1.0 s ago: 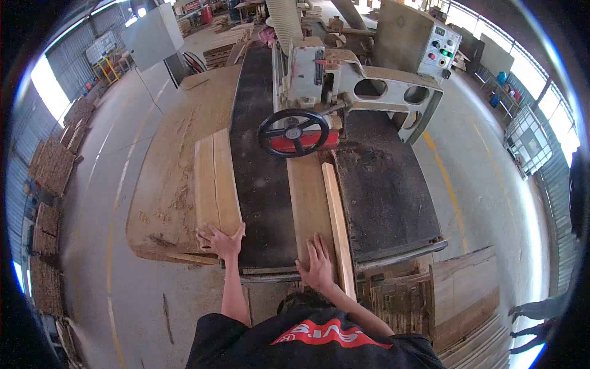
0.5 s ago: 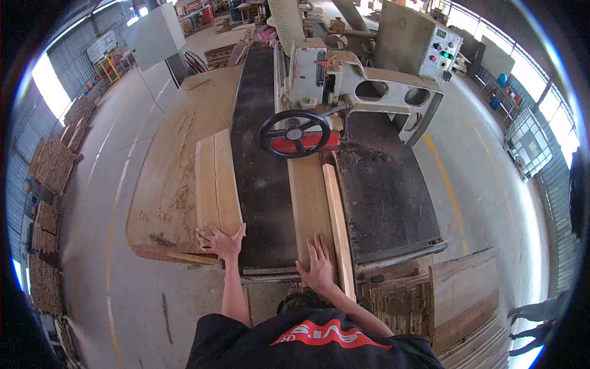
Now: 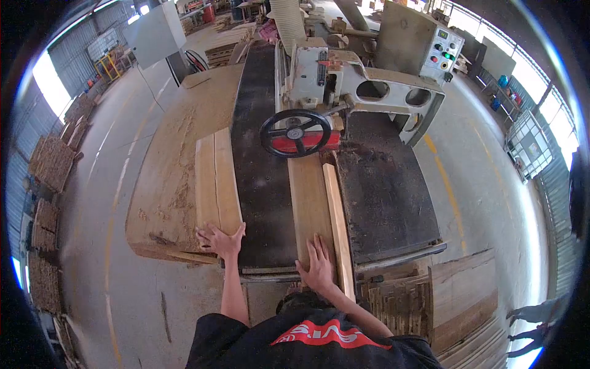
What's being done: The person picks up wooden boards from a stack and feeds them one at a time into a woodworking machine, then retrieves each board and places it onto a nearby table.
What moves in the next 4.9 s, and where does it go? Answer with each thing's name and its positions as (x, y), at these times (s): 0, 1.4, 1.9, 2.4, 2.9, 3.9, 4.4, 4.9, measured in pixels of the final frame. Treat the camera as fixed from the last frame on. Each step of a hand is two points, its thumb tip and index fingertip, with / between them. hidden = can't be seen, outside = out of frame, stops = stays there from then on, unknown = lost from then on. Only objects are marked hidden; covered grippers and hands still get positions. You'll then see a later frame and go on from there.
right hand: (298, 262)/(310, 240) (299, 264)/(311, 242) (299, 262)/(311, 240) (295, 265)/(308, 241) (295, 261)/(302, 239) (306, 265)/(315, 248) (263, 256)/(268, 246) (259, 260)/(262, 247)

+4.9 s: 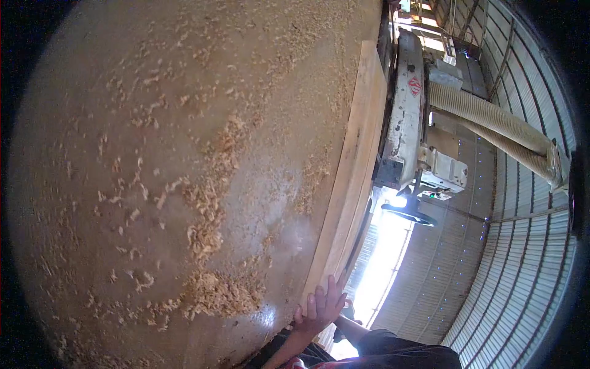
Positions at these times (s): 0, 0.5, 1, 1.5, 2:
left hand: (344, 296)/(327, 279) (343, 294)/(326, 278) (342, 291)/(336, 279) (335, 283)/(340, 279) (335, 281)/(337, 277)
right hand: (315, 298)/(326, 286) (320, 290)/(336, 278) (333, 286)/(347, 273) (338, 290)/(353, 277) (338, 290)/(352, 274)

